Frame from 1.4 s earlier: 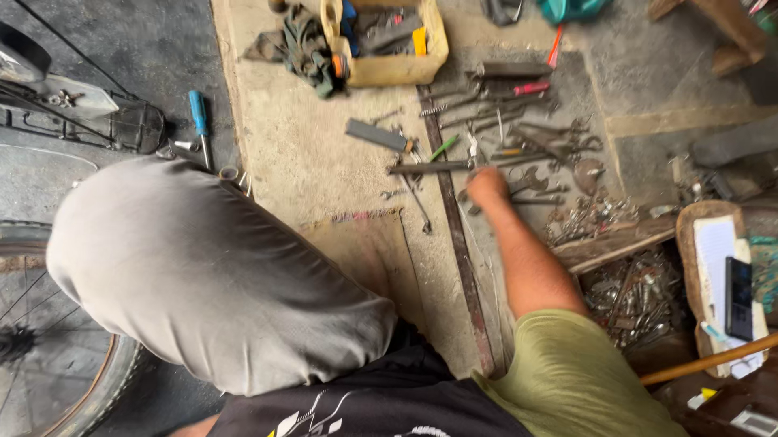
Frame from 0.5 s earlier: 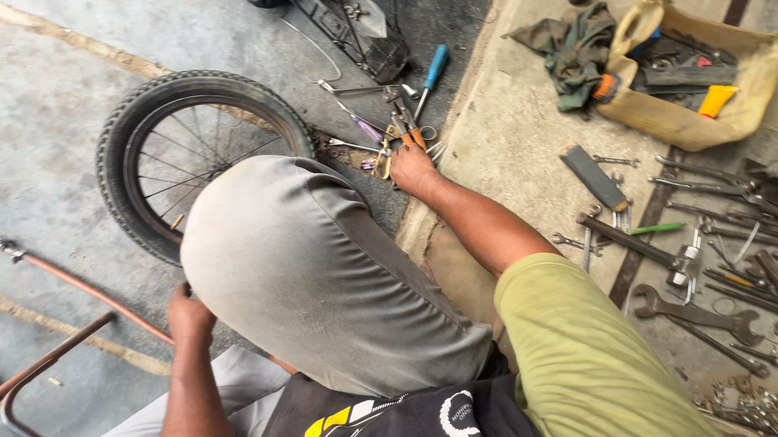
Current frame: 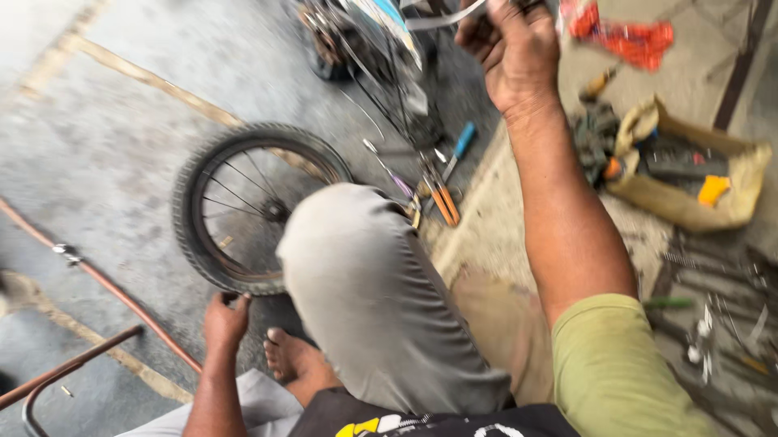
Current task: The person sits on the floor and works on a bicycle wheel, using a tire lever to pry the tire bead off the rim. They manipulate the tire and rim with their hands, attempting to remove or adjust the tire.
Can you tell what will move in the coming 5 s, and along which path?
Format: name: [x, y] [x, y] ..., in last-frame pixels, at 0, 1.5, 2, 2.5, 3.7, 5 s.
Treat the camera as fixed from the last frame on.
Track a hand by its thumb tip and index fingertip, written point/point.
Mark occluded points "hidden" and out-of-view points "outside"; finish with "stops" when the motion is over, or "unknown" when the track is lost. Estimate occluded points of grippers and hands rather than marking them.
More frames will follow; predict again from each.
small bicycle wheel with knobby tire: [267, 210] [276, 203] [287, 199] [267, 186] [273, 202] [272, 206]
metal tire lever: [447, 18] hidden hidden [359, 316] [279, 261] [318, 285]
left hand: [246, 294]/[234, 295] [255, 287]/[244, 279] [264, 281]/[261, 282] [237, 256]/[213, 261] [260, 272]/[250, 262] [261, 266]/[253, 265]

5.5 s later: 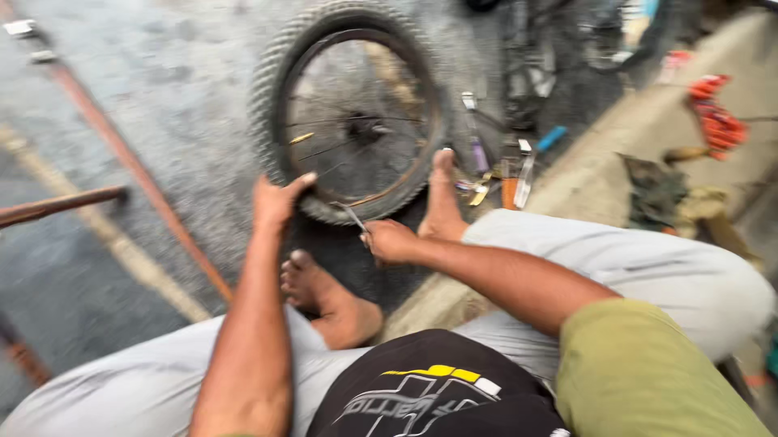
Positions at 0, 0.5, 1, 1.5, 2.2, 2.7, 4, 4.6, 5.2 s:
small bicycle wheel with knobby tire: [353, 119] [351, 120] [347, 125] [345, 122] [349, 127] [336, 128] [326, 125] [313, 120] [310, 115]
metal tire lever: [359, 222] [380, 246] [363, 204] [364, 184] [457, 175] [457, 175] [457, 175] [457, 175] [454, 168]
left hand: [310, 179]/[292, 171] [300, 177]/[284, 167] [282, 156]/[247, 152] [259, 148]/[221, 127] [249, 133]/[219, 93] [277, 62]/[241, 43] [234, 135]/[213, 147] [224, 113]/[204, 122] [221, 111]/[201, 124]
right hand: [358, 241]/[359, 243] [399, 248]/[391, 245] [364, 208]/[363, 201] [374, 178]/[366, 172] [406, 48]/[415, 34] [342, 41]/[357, 18] [419, 119]/[417, 123] [430, 111]/[436, 103] [463, 178]/[467, 166]

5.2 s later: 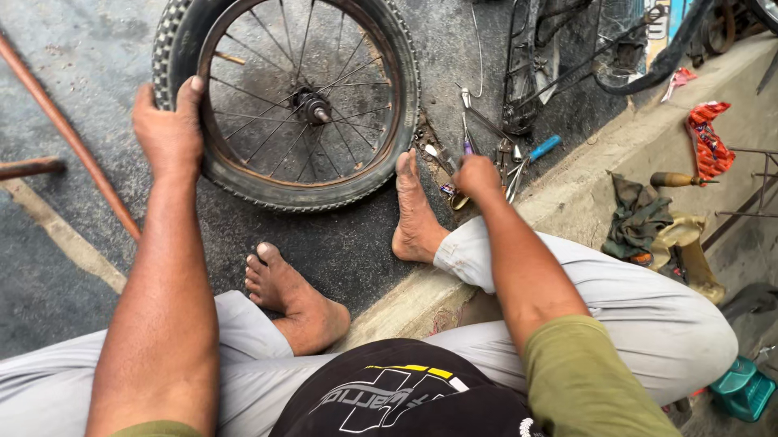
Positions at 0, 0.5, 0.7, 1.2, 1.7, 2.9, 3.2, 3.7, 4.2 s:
small bicycle wheel with knobby tire: [295, 95] [296, 105] [296, 105] [294, 106] [294, 101] [300, 92] [302, 95] [308, 93] [312, 89]
metal tire lever: [449, 164] [391, 150] [371, 155] [372, 180] [384, 182] [391, 176] [385, 183] [390, 186] [384, 190]
left hand: [195, 81]/[173, 95] [204, 90]/[167, 79] [206, 94]/[164, 76] [209, 97]/[171, 76] [211, 93]/[174, 78] [213, 100]/[172, 92] [210, 101]/[179, 92] [211, 100]/[181, 93] [213, 95]/[181, 89]
right hand: [457, 175]/[462, 163] [409, 153]/[407, 146] [385, 159]/[390, 160] [381, 186]/[389, 183] [398, 201]/[402, 171] [395, 186]/[405, 149] [390, 193]/[401, 150] [393, 184]/[403, 144] [383, 206]/[384, 203]

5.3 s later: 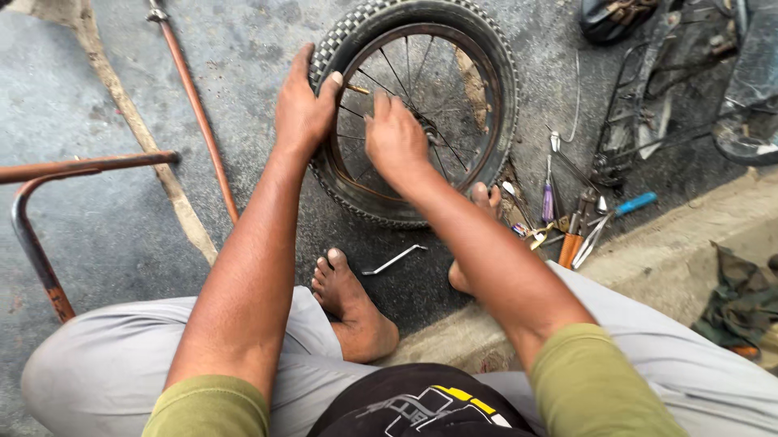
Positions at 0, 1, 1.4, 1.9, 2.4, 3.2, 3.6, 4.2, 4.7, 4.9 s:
small bicycle wheel with knobby tire: [413, 115] [423, 111] [420, 108] [415, 114] [407, 100] [415, 113] [413, 106] [412, 125] [398, 127] [396, 125]
metal tire lever: [394, 260] [394, 260] [394, 260] [394, 260] [394, 260] [394, 260] [394, 260] [394, 260] [426, 244] [470, 191]
left hand: [336, 80]/[304, 44] [366, 30]/[341, 27] [403, 17]/outside [423, 7]/outside outside [319, 120]/[306, 122] [322, 117]/[311, 124] [322, 122]/[308, 126] [344, 147]/[347, 124] [425, 219]/[423, 185]
right hand: [369, 115]/[376, 97] [362, 93]/[362, 94] [351, 98]/[356, 102] [350, 96]/[352, 95] [345, 107]/[352, 107] [350, 96]/[359, 102] [348, 93]/[354, 100] [399, 233]/[396, 224] [454, 253]/[436, 243] [480, 198]/[482, 187]

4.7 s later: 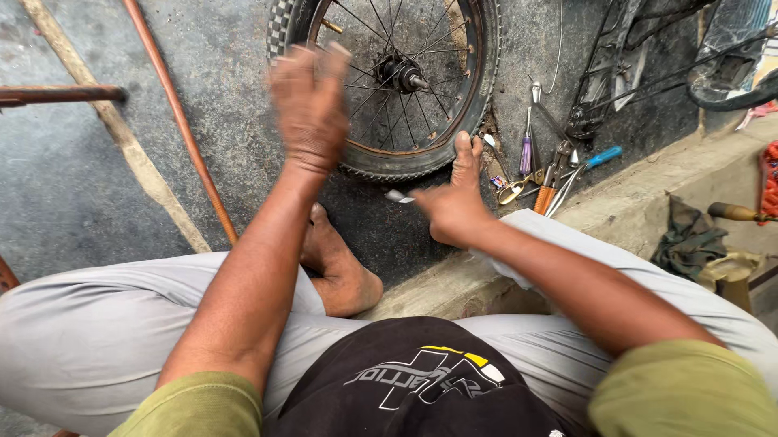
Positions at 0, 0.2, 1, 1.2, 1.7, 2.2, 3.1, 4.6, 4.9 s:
metal tire lever: [410, 198] [456, 144] [426, 155] [430, 155] [437, 161] [438, 163] [444, 162] [442, 172] [437, 177]
left hand: [329, 87]/[334, 60] [410, 171]/[410, 135] [405, 173]/[408, 149] [407, 170]/[409, 149] [407, 170]/[408, 152] [408, 170]/[410, 147] [413, 185]/[413, 145] [312, 8]/outside [315, 10]/outside
right hand: [438, 207]/[420, 197] [466, 151]/[468, 140] [442, 179]/[453, 162] [437, 168]/[445, 155] [447, 166]/[456, 139] [450, 154]/[457, 136] [446, 181]/[449, 175] [438, 170]/[442, 166] [440, 167]/[446, 157]

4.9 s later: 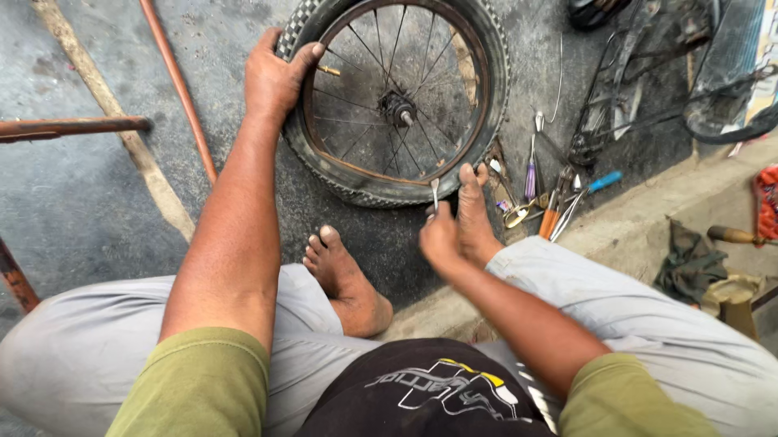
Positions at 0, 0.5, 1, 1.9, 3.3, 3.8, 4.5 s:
small bicycle wheel with knobby tire: [394, 101] [390, 93] [392, 84] [393, 79] [432, 83] [443, 125] [414, 150]
metal tire lever: [435, 198] [441, 197] [384, 241] stops
left hand: [321, 45]/[287, 30] [320, 43]/[287, 32] [315, 27]/[287, 21] [315, 23]/[280, 6] [364, 61]/outside [393, 117]/[384, 76] [393, 135]/[394, 75]
right hand: [438, 188]/[443, 179] [443, 213]/[442, 211] [462, 155]/[470, 150] [494, 74]/[478, 82] [492, 50]/[510, 7] [483, 107]/[525, 61] [453, 146]/[495, 83]

